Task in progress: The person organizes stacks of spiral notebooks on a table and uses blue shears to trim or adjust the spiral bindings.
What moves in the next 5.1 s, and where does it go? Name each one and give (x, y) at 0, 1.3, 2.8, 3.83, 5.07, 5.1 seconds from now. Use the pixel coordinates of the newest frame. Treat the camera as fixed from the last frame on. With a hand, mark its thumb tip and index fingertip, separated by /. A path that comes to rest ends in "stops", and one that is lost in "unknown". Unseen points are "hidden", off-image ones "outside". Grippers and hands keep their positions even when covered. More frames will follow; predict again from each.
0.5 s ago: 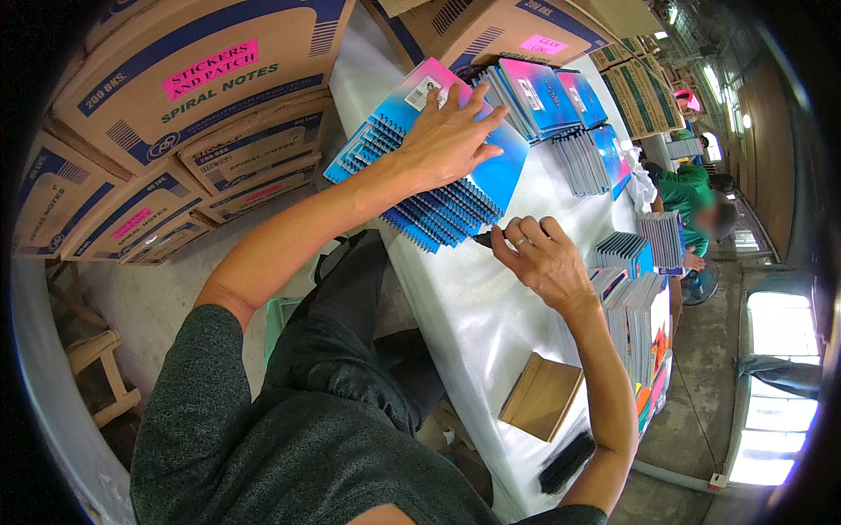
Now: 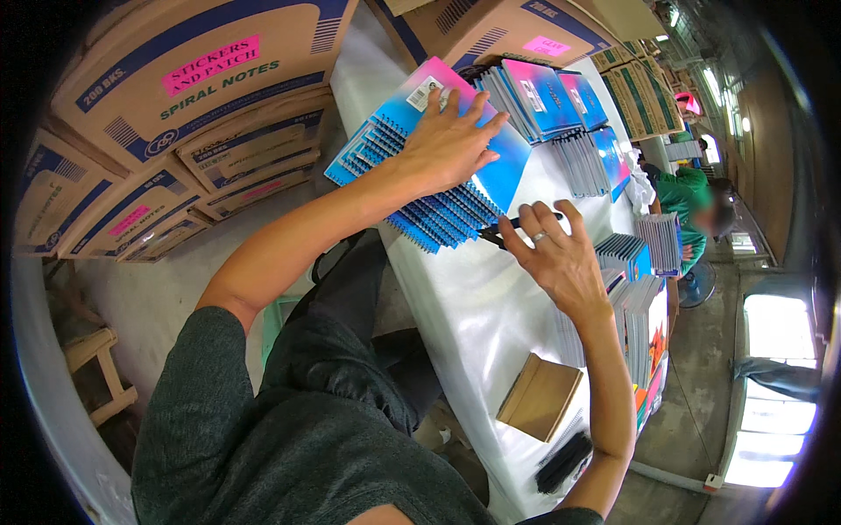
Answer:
blue-handled shears: (503, 234) (508, 237) (524, 231) (527, 226) (531, 297) (535, 297)
left hand: (489, 153)/(502, 113) (489, 150)/(502, 114) (491, 155)/(493, 126) (491, 155)/(492, 128) (402, 145)/(368, 89) (372, 164)/(329, 121)
right hand: (526, 245)/(511, 221) (533, 250)/(517, 237) (552, 242)/(543, 224) (553, 242)/(548, 215) (530, 291)/(547, 279) (537, 274)/(552, 262)

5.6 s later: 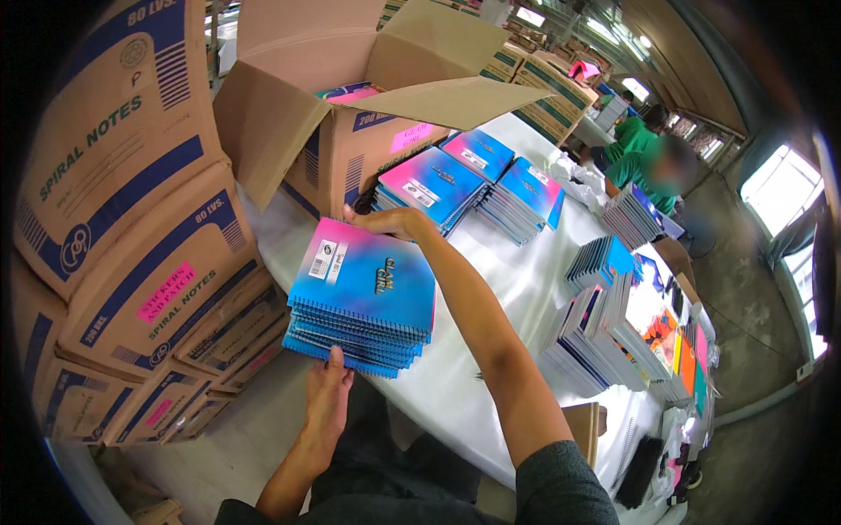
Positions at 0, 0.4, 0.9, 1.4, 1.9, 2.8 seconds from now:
stack of blue and pink spiral notebooks: (364, 291) (371, 303) (454, 350) (502, 279) (509, 259) (523, 250)
blue-handled shears: (511, 376) (526, 369) (526, 369) (526, 369) (526, 369) (550, 444)
left hand: (335, 347)/(341, 335) (322, 319)/(317, 306) (429, 324)/(418, 305) (511, 246)/(500, 258) (463, 276)/(470, 287) (649, 300)/(629, 293)
right hand: (345, 210)/(346, 231) (407, 236)/(388, 259) (524, 333)/(479, 338) (564, 288)/(529, 280) (555, 284)/(521, 272) (476, 409)/(490, 416)

